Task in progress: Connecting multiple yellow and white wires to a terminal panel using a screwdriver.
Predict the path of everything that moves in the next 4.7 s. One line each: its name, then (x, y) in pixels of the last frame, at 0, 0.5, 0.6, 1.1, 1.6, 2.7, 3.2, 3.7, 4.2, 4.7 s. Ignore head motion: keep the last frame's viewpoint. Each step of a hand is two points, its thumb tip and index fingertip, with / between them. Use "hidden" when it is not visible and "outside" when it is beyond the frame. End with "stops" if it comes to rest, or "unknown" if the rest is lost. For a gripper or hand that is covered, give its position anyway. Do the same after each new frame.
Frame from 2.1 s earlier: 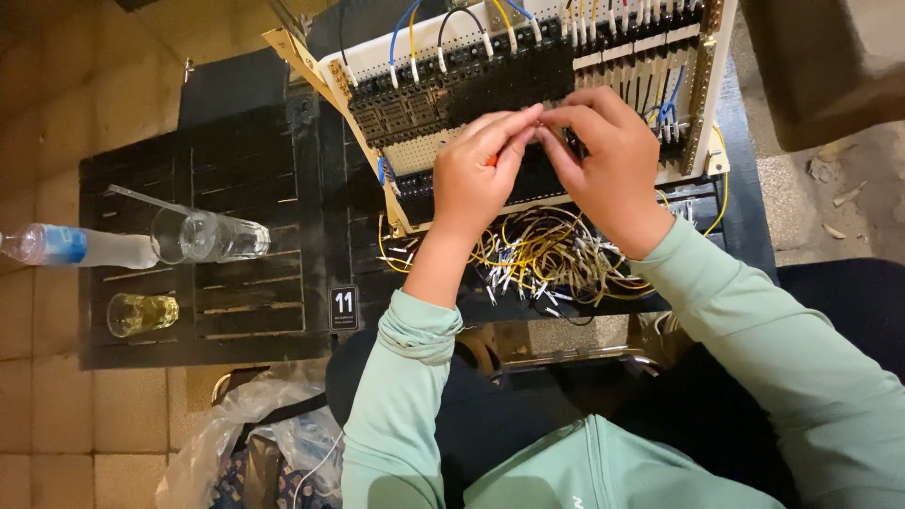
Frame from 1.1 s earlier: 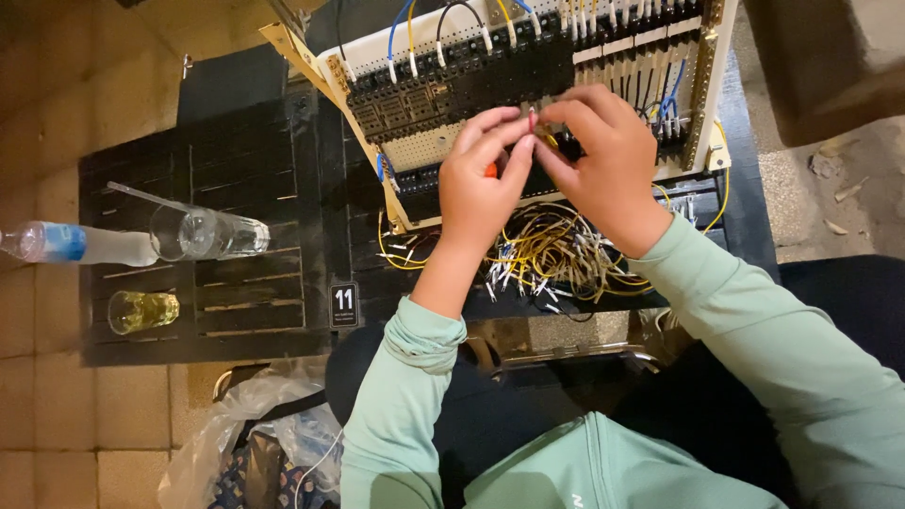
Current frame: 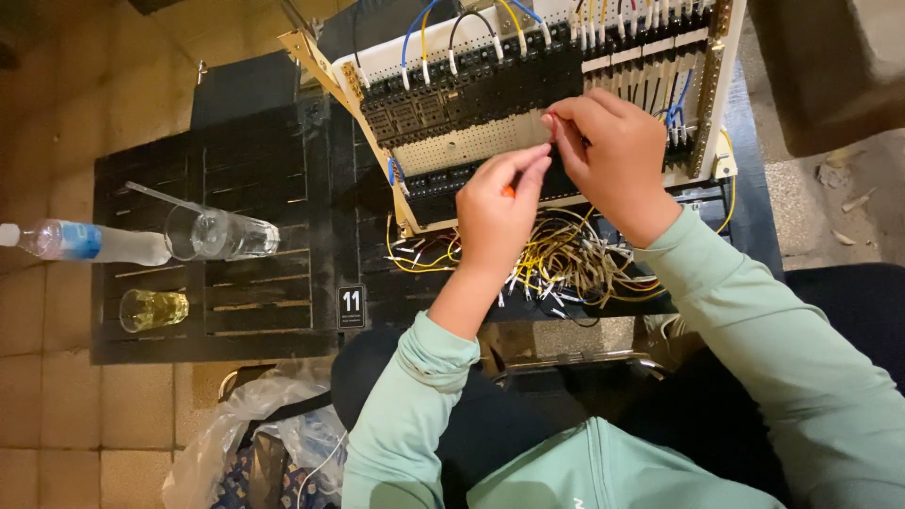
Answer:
orange and blue screwdriver: (508, 192) hidden hidden hidden (502, 158) hidden hidden hidden hidden hidden
short red wire: (550, 124) (545, 130) (542, 128) (543, 126) (542, 116) (542, 138) (544, 136) (541, 140) stops
left hand: (543, 162)/(547, 150) (535, 141)/(539, 134) (535, 141)/(538, 135) (538, 157)/(542, 151) (525, 121)/(532, 106) (533, 140)/(540, 140) (546, 156)/(545, 151) (541, 157)/(543, 163) (537, 158)/(543, 166) (530, 155)/(534, 144)
right hand: (554, 110)/(552, 117) (550, 118)/(547, 116) (552, 121)/(545, 114) (545, 133)/(540, 116) (552, 128)/(544, 123) (541, 143)/(547, 130) (547, 133)/(544, 119) (548, 129)/(534, 124) (545, 145)/(536, 127) (549, 134)/(543, 131)

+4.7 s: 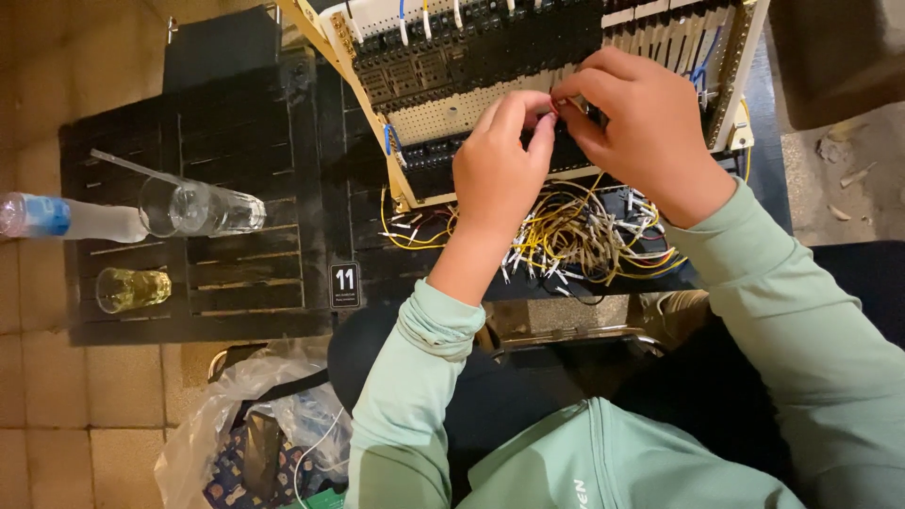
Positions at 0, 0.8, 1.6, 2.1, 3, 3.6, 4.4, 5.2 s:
orange and blue screwdriver: hidden (514, 138) hidden hidden hidden hidden (524, 158) (587, 188)
short red wire: (556, 107) (554, 98) (565, 102) (570, 97) (573, 94) (574, 97) (561, 95) (564, 94)
left hand: (544, 121)/(548, 109) (544, 98)/(548, 80) (560, 103)/(573, 94) (556, 106)/(567, 101) (556, 106)/(567, 99) (559, 109)/(565, 99) (532, 182)/(517, 158) (640, 260)/(646, 250)
right hand: (565, 98)/(559, 94) (559, 113)/(561, 91) (585, 104)/(568, 95) (586, 101)/(576, 74) (581, 98)/(577, 69) (590, 102)/(566, 74) (574, 104)/(577, 73) (579, 97)/(568, 96)

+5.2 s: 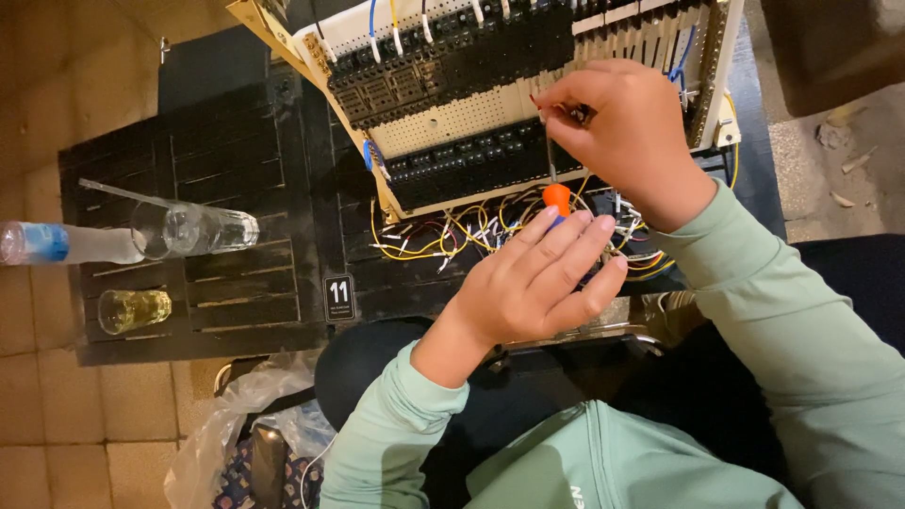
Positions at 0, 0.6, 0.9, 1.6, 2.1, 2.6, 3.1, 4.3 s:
orange and blue screwdriver: (557, 201) (566, 197) (562, 204) (568, 196) (566, 198) (536, 214) (441, 298) hidden
yellow wire with white ends: hidden hidden hidden hidden hidden hidden (654, 209) (565, 188)
left hand: (614, 271)/(618, 262) (622, 265)/(637, 262) (595, 258)/(628, 257) (610, 260)/(629, 257) (599, 248)/(617, 251) (507, 276)/(520, 290) (404, 255)/(395, 210) (561, 218)/(561, 206)
right hand: (552, 106)/(540, 105) (551, 104)/(540, 103) (554, 114)/(540, 107) (550, 113)/(542, 108) (614, 102)/(615, 109) (690, 205)/(686, 207) (659, 200)/(671, 189) (561, 165)/(541, 146)

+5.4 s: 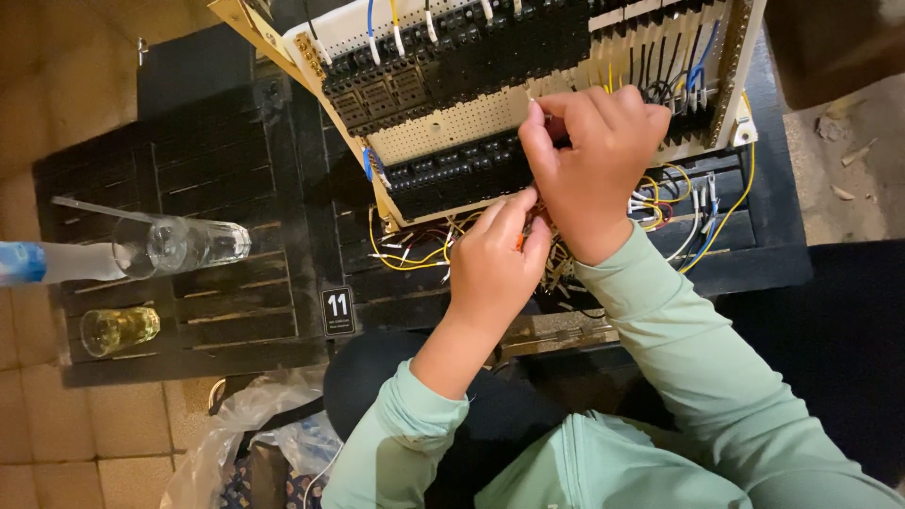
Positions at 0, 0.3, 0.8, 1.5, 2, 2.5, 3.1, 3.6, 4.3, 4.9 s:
orange and blue screwdriver: (522, 240) (520, 240) (519, 241) (517, 238) (519, 238) (521, 238) (523, 240) (496, 154) (536, 140) (526, 147)
left hand: (533, 220)/(536, 192) (531, 221)/(537, 194) (531, 222)/(533, 190) (528, 228)/(531, 189) (532, 228)/(530, 191) (533, 229)/(529, 189) (539, 240)/(528, 187) (486, 179)/(470, 148) (546, 185)/(577, 188) (539, 175)/(555, 130)

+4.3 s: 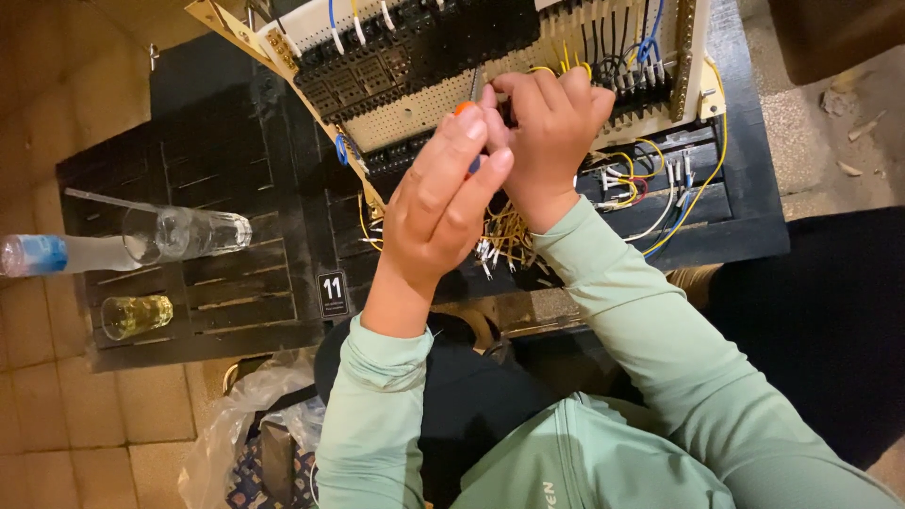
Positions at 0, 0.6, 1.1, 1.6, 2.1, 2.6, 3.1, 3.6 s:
orange and blue screwdriver: (465, 112) (453, 117) (466, 116) (470, 136) (462, 119) (465, 124) (468, 129) (469, 116)
left hand: (485, 155)/(500, 153) (469, 144)/(477, 100) (505, 148)/(452, 94) (493, 138)/(466, 98) (466, 154)/(452, 127) (461, 178)/(488, 130) (481, 167)/(514, 138) (492, 199)/(518, 148)
right hand: (496, 78)/(500, 95) (493, 81)/(499, 97) (496, 83)/(497, 96) (495, 80)/(499, 92) (493, 74)/(497, 79) (489, 74)/(500, 77) (494, 79)/(506, 64) (498, 76)/(512, 81)

